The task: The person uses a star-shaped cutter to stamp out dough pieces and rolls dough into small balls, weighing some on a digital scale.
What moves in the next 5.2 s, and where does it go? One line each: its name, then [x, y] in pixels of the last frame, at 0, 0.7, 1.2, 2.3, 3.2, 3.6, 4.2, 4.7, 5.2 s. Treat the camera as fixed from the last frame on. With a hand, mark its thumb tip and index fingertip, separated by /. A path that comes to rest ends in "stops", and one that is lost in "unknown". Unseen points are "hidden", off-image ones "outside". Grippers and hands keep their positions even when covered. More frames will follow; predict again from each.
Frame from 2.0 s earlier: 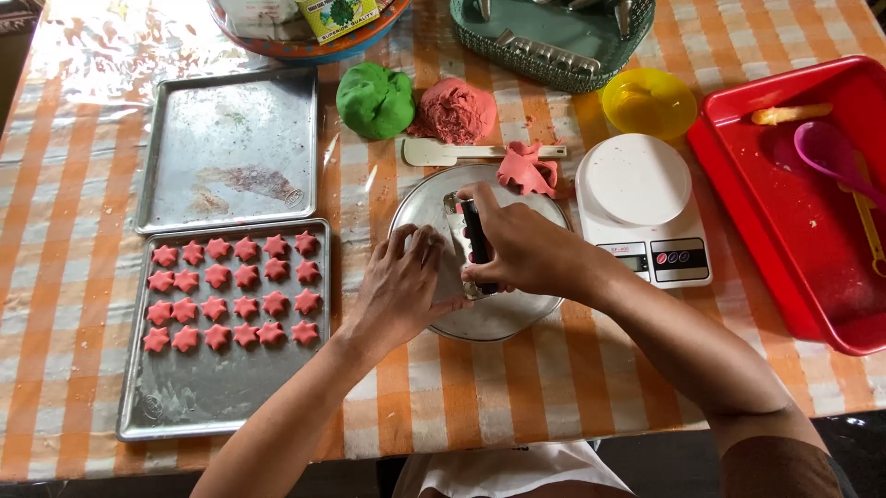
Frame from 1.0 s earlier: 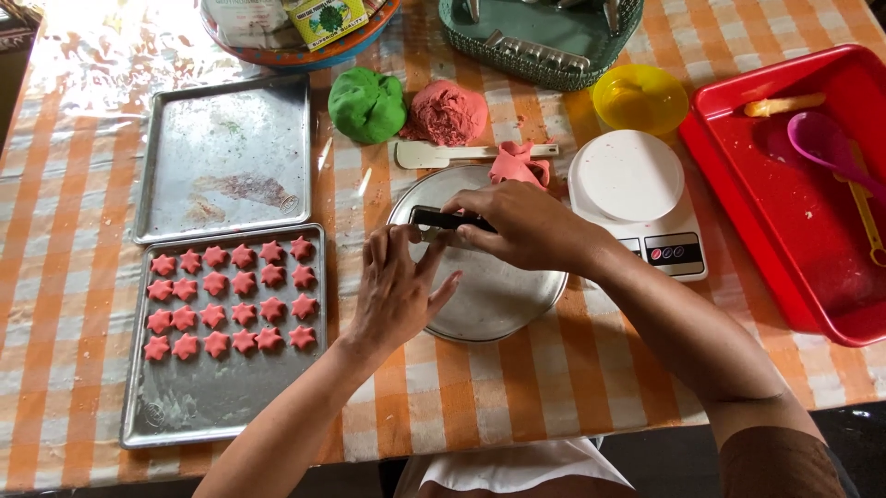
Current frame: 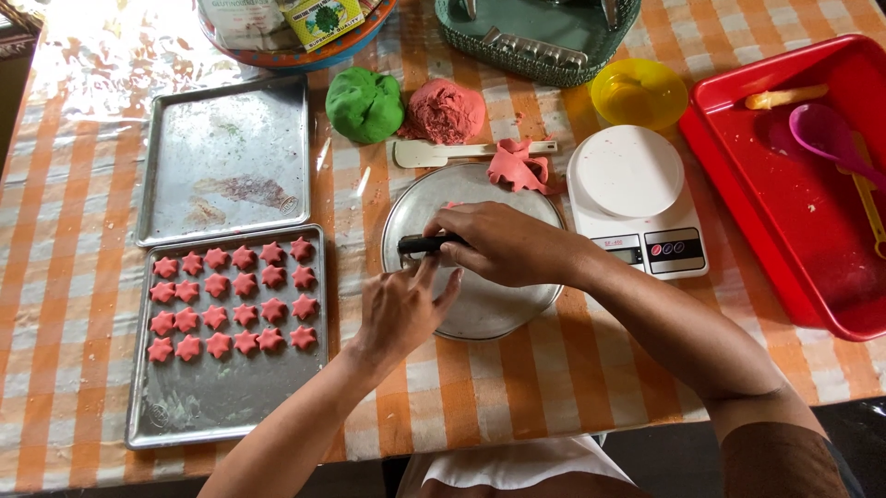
left hand: [457, 269]/[441, 261] [459, 278]/[438, 269] [458, 275]/[438, 269] [430, 254]/[429, 241] [435, 264]/[445, 253] [446, 272]/[452, 254] [460, 274]/[455, 251] [460, 276]/[451, 261] [457, 272]/[450, 252]
right hand: [443, 247]/[429, 243] [440, 258]/[426, 252] [438, 252]/[425, 247] [459, 240]/[446, 232] [452, 246]/[433, 239] [448, 248]/[430, 238] [456, 253]/[431, 246] [456, 263]/[431, 251] [453, 250]/[429, 238]

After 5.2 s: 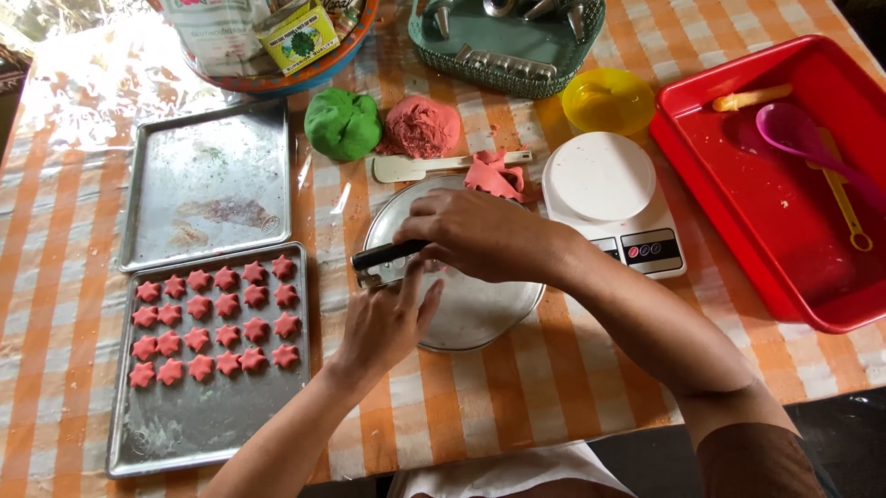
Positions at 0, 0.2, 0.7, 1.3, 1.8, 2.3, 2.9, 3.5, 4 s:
metal cutter with black handle: [395, 260] [396, 258] [392, 255] [392, 272] [389, 270] [384, 278] [490, 101] [494, 117] [501, 119]
left hand: [434, 281]/[426, 262] [427, 277]/[426, 266] [421, 279]/[427, 272] [441, 293]/[436, 299] [446, 297]/[435, 316] [433, 291]/[427, 291] [428, 277]/[411, 277] [442, 293]/[414, 261] [436, 283]/[424, 269]
right hand: [424, 259]/[400, 248] [417, 261]/[398, 251] [424, 269]/[408, 255] [423, 279]/[405, 266] [416, 280]/[406, 266] [413, 288]/[398, 271] [527, 110]/[517, 91] [529, 133]/[513, 98] [436, 237]/[443, 230]

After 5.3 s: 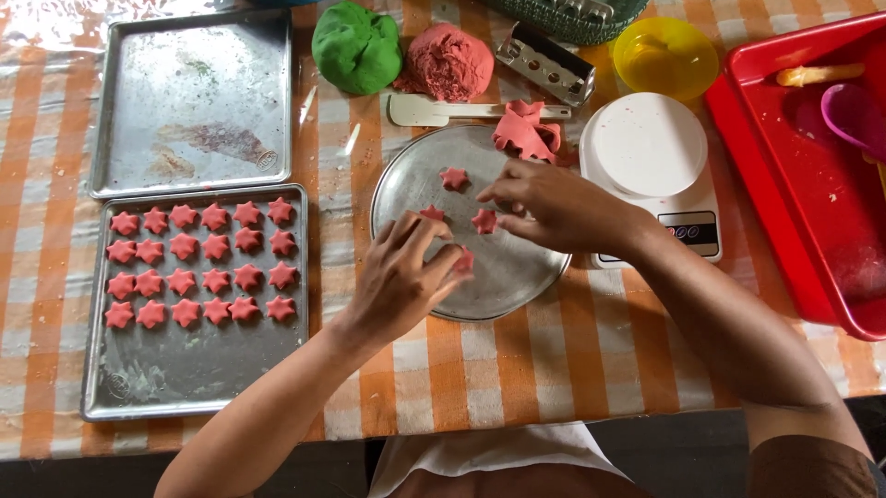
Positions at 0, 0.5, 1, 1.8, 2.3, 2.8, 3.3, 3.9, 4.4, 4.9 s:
pink dough star: [431, 216] [431, 216] [431, 216] [431, 216] [431, 216] [431, 216] [431, 216] [435, 219] [435, 220] [444, 237]
pink dough star: [485, 220] [490, 229] [476, 217] [361, 266] [283, 345] [275, 346] hidden hidden hidden hidden
pink dough star: [462, 260] [462, 260] [457, 259] [302, 266] [253, 345] [245, 341] stops
left hand: [464, 266]/[452, 257] [463, 271]/[455, 254] [465, 266]/[469, 255] [316, 279]/[309, 251] [255, 349]/[254, 335] [240, 351]/[238, 332] [355, 286]/[345, 268] [436, 234]/[426, 209] [441, 226]/[434, 223] [444, 234]/[432, 221]
right hand: [501, 225]/[491, 210] [498, 239]/[485, 221] [479, 227]/[466, 215] [355, 279]/[356, 275] [287, 355]/[277, 345] [280, 356]/[276, 337] [440, 188]/[435, 179] [462, 188]/[458, 170] stops

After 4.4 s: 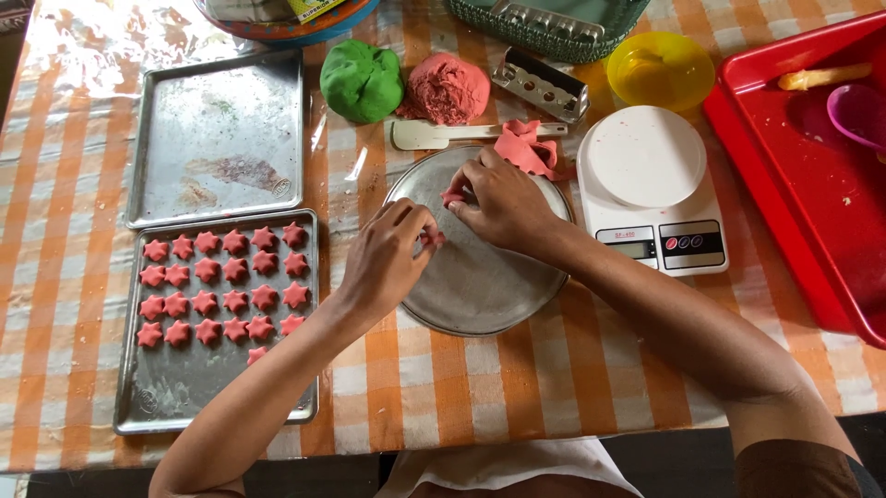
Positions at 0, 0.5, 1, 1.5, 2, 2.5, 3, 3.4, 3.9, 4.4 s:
pink dough scrap: [525, 148] [525, 148] [525, 148] [525, 148] [525, 148] [525, 148] [525, 148] [533, 133] [547, 78] [544, 24]
pink dough star: [451, 198] [450, 199] [447, 196] [441, 208] [328, 293] [230, 367] [232, 359] stops
pink dough star: [432, 238] [441, 255] [441, 254] [408, 257] [216, 365] [198, 367] [202, 354] stops
left hand: [437, 244]/[430, 241] [439, 251]/[428, 239] [443, 267]/[440, 249] [407, 262]/[411, 254] [219, 362]/[218, 353] [192, 362]/[193, 354] [176, 336]/[156, 328] [399, 254]/[389, 229] [626, 66]/outside [591, 20]/[574, 34]
right hand: [454, 208]/[455, 195] [451, 205]/[450, 194] [448, 204]/[444, 192] [446, 207]/[433, 198] [266, 351]/[254, 346] [231, 371]/[236, 367] [335, 254]/[340, 254] [522, 159]/[522, 142] [562, 74]/[550, 70] [606, 1]/[597, 32]

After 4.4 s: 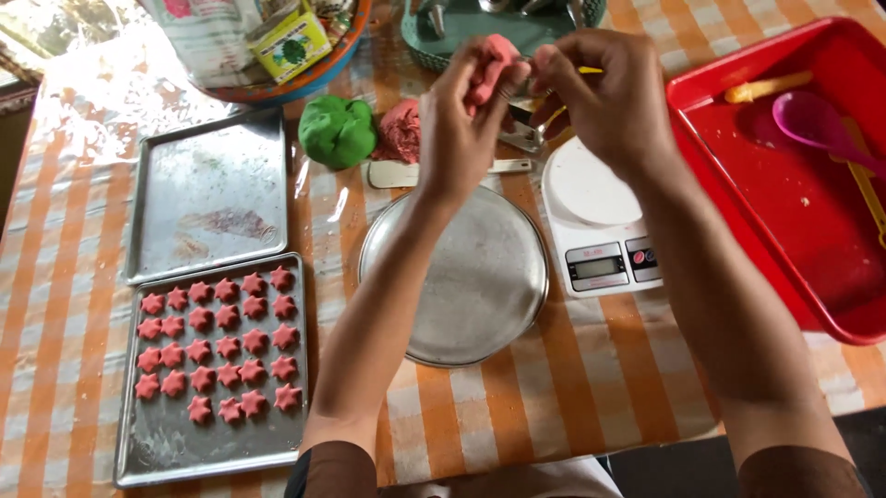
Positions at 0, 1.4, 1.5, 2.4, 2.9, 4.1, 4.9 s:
pink dough scrap: [490, 72] hidden hidden [599, 68] hidden hidden [495, 119]
left hand: [519, 72]/[510, 83] [591, 113]/[544, 55] [567, 95]/[521, 85] [543, 96]/[538, 74] [591, 122]/[570, 52] [558, 101]/[538, 35] [438, 50]/[487, 77]
right hand: [534, 53]/[532, 78] [515, 86]/[498, 62] [581, 21]/[479, 108] [542, 43]/[532, 38] [597, 21]/[514, 99] [606, 12]/[566, 92] [480, 124]/[484, 42]

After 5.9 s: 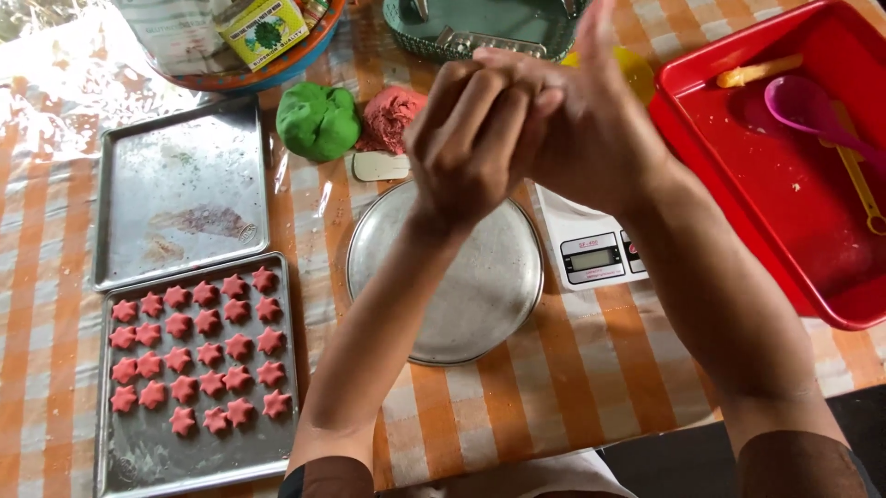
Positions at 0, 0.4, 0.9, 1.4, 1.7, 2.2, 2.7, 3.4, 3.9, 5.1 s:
pink dough scrap: [521, 73] [485, 98] [561, 85] [643, 70] [649, 64] [635, 64] [581, 84] [599, 92] [593, 93] [606, 85]
left hand: [556, 89]/[532, 94] [438, 36]/[496, 57] [512, 69]/[512, 65] [604, 267]/[634, 241] [626, 282]/[633, 246] [605, 267]/[610, 224] [545, 198]/[517, 159] [563, 214]/[530, 188] [586, 233]/[568, 211] [624, 293]/[642, 231]
right hand: [599, 4]/[457, 77] [493, 135]/[483, 23] [621, 10]/[599, 104] [572, 52]/[586, 45] [581, 43]/[592, 36] [570, 61]/[581, 38] [526, 114]/[563, 38] [543, 95]/[562, 58] [533, 101]/[554, 66] [551, 91]/[562, 60]

